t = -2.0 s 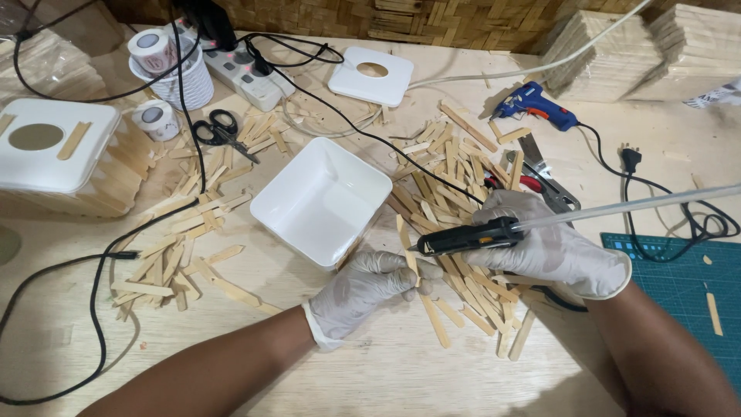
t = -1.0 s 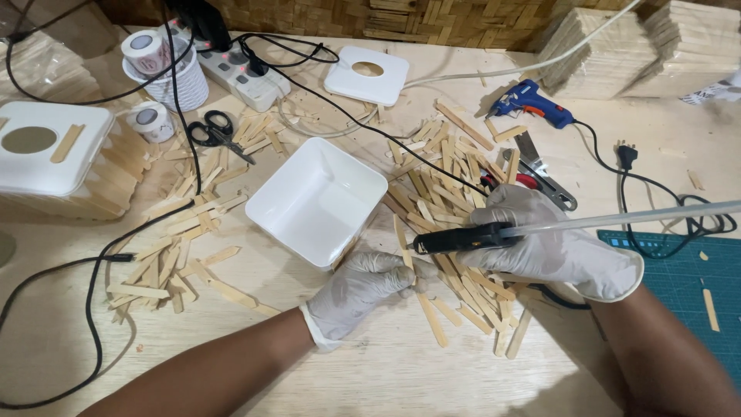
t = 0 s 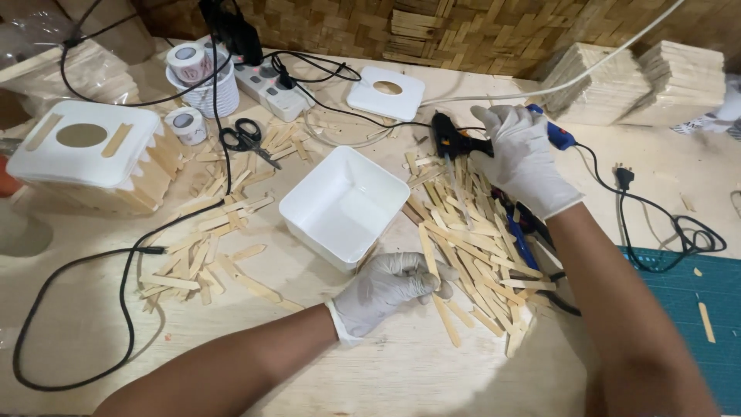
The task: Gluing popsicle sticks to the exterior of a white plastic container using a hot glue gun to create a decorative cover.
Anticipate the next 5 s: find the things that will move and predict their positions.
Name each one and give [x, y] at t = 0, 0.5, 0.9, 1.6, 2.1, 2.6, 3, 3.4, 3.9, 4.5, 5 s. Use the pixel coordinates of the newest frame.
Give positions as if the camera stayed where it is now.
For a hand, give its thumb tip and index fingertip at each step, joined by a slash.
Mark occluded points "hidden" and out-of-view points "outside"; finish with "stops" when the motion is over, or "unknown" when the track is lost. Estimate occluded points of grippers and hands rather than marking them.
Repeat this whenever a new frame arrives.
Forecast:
open white plastic container: [345, 207] [345, 207] [345, 207] [350, 205] [433, 251] [435, 254] [433, 254] [434, 254] [429, 254] [434, 258] [437, 260]
long popsicle stick: [428, 254] [442, 249] [486, 234] [491, 211] [469, 290] [446, 288] [442, 288] [438, 289] [436, 287] [442, 289] [445, 296]
left hand: [450, 276]/[451, 277] [455, 271]/[451, 281] [471, 326]/[459, 334] [368, 265]/[346, 251] [447, 330]/[442, 292] [449, 331]/[446, 295] [451, 330]/[448, 295] [455, 331]/[455, 295] [449, 330]/[447, 304] [449, 337]/[445, 309] [450, 344]/[444, 324]
right hand: [475, 162]/[477, 117] [443, 269]/[442, 263] [480, 254]/[474, 242] [490, 227]/[490, 214] [468, 300]/[485, 279] [471, 306]/[465, 284] [476, 295]/[459, 288] [471, 294]/[456, 289] [458, 288]/[448, 285] [455, 286]/[458, 285] [458, 284]/[449, 292]

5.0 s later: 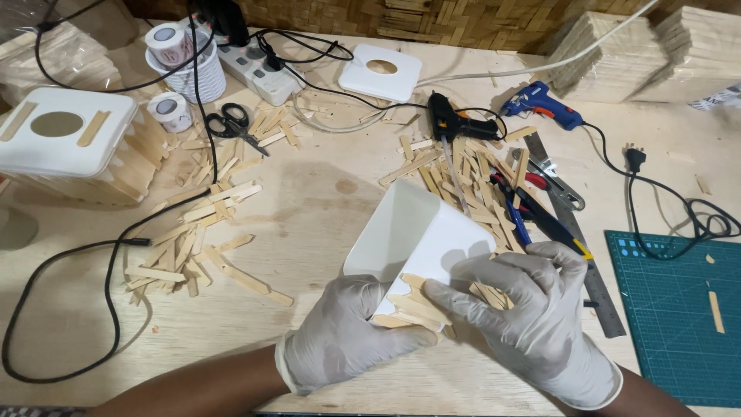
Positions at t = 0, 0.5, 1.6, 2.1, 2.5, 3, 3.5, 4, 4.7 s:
open white plastic container: [418, 249] [419, 250] [413, 247] [318, 170] [291, 166] [298, 167] stops
long popsicle stick: [424, 287] [424, 290] [422, 275] [361, 205] [334, 200] stops
bunch of popsicle sticks: hidden hidden hidden hidden hidden hidden [473, 261] [471, 256] [468, 278]
left hand: [431, 336]/[427, 314] [432, 338]/[427, 315] [423, 327]/[427, 295] [356, 230]/[338, 197] [328, 229]/[307, 219] [374, 223]/[364, 181] [393, 282]/[404, 259] [393, 277]/[404, 261] [410, 275]/[420, 263]
right hand: [441, 273]/[428, 283] [422, 282]/[431, 285] [439, 259]/[431, 265] [501, 239]/[486, 210] [500, 214]/[491, 201] [473, 259]/[464, 261] [489, 262]/[503, 257] [498, 259]/[509, 244] [493, 277]/[497, 270]

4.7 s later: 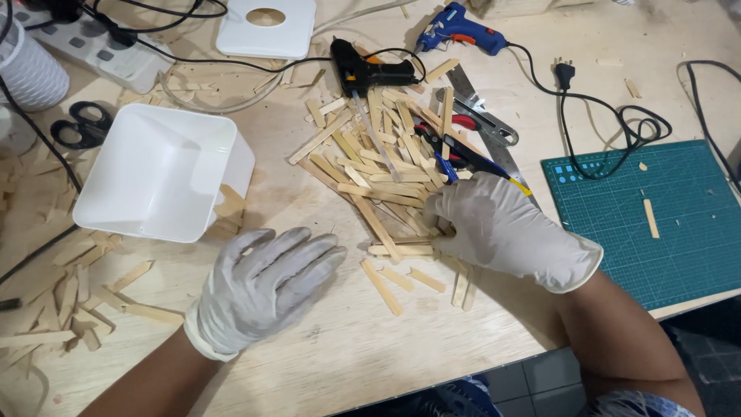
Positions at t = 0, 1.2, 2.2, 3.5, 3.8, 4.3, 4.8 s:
bunch of popsicle sticks: [408, 246] [398, 242] [393, 203] [392, 201] [392, 209] [382, 205] [382, 205]
left hand: [333, 267]/[337, 255] [369, 294]/[361, 258] [363, 277]/[356, 247] [353, 268]/[354, 244] [349, 268]/[353, 239] [347, 277]/[343, 256] [342, 276]/[337, 256]
right hand: [432, 239]/[436, 230] [428, 226]/[437, 227] [433, 193]/[425, 207] [401, 214]/[413, 202] [400, 225]/[411, 203] [329, 129]/[329, 124] [339, 142]/[350, 133]

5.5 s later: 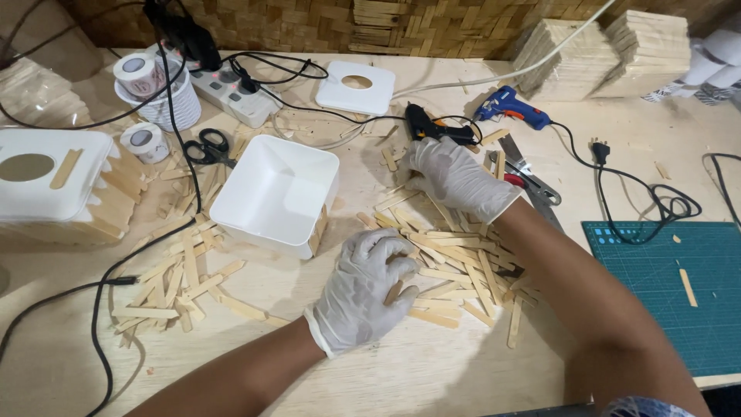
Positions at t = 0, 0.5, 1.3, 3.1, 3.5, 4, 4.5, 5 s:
black hot glue gun: [426, 125] [426, 125] [423, 129] [501, 119] [504, 95] [504, 97] [494, 104] [486, 113]
short popsicle stick piece: hidden hidden hidden hidden hidden hidden [375, 130] [383, 200]
left hand: [413, 289]/[411, 275] [387, 245]/[384, 233] [379, 235]/[377, 239] [374, 242]/[368, 255] [416, 199]/[409, 181] [407, 145]/[404, 125] [399, 166]/[397, 154] [389, 209]/[381, 200]
right hand: [408, 184]/[409, 185] [411, 242]/[413, 224] [440, 146]/[439, 118] [486, 149]/[485, 133] [485, 107]/[480, 108] [475, 106]/[485, 103] [469, 111]/[482, 110] [461, 131]/[472, 119]

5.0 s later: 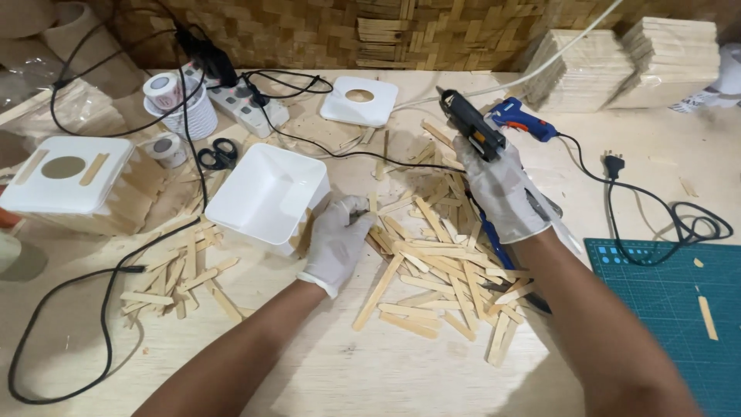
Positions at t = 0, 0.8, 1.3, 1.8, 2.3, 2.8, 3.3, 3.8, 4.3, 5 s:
black hot glue gun: [470, 123] [415, 184] [411, 185] [412, 185] [413, 186] [412, 186] [412, 187] [409, 186] [422, 157] [427, 153]
short popsicle stick piece: [373, 206] [365, 189] [368, 189] [369, 188] [368, 187] [367, 187] [367, 187] [364, 187] [367, 191] [202, 81]
left hand: [378, 215]/[372, 206] [374, 201]/[368, 200] [376, 201]/[372, 200] [376, 202]/[373, 198] [376, 201]/[374, 198] [374, 201]/[371, 198] [374, 203]/[371, 199] [372, 203]/[368, 198] [375, 206]/[371, 202] [216, 107]/[221, 89]
right hand: [445, 140]/[457, 128] [404, 197]/[407, 187] [401, 196]/[404, 186] [400, 197]/[405, 186] [403, 199]/[408, 187] [399, 199]/[404, 186] [403, 199]/[408, 187] [392, 200]/[414, 191] [407, 168]/[417, 150] [312, 325]/[302, 276]

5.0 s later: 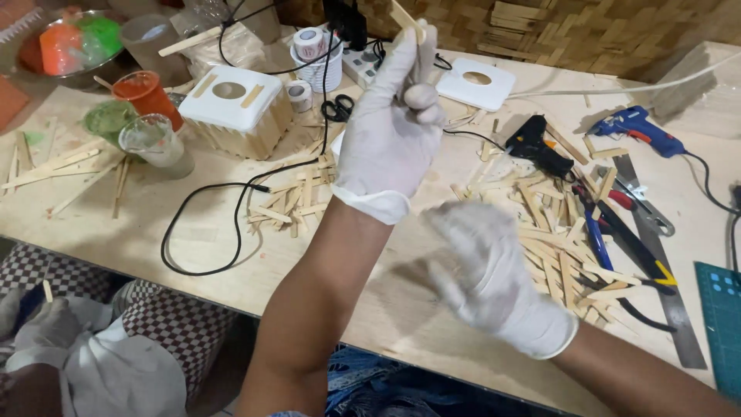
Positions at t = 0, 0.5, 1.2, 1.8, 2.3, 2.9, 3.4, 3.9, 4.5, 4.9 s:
open white plastic container: [339, 148] [339, 148] [339, 148] [392, 141] [479, 163] [487, 184] stops
long popsicle stick: [415, 171] [415, 171] [415, 171] [415, 171] [483, 193] [480, 209] [474, 209] stops
short popsicle stick piece: [405, 20] [383, 69] [458, 233] [501, 196] [531, 191] [490, 211] stops
left hand: [410, 45]/[414, 30] [381, 89]/[391, 74] [475, 252]/[462, 247] [423, 195]/[409, 155] [481, 226]/[478, 204] [489, 250]/[486, 239] [485, 252]/[488, 229] [489, 252]/[491, 226] [491, 251]/[490, 225] [491, 255]/[492, 232]
right hand: [437, 254]/[440, 208] [398, 335]/[377, 310] [460, 252]/[458, 245] [505, 207]/[505, 205] [530, 212]/[543, 206] [508, 230]/[509, 216] [508, 224]/[501, 216] [495, 223]/[498, 212] [471, 247]/[498, 217] [526, 228]/[510, 214]

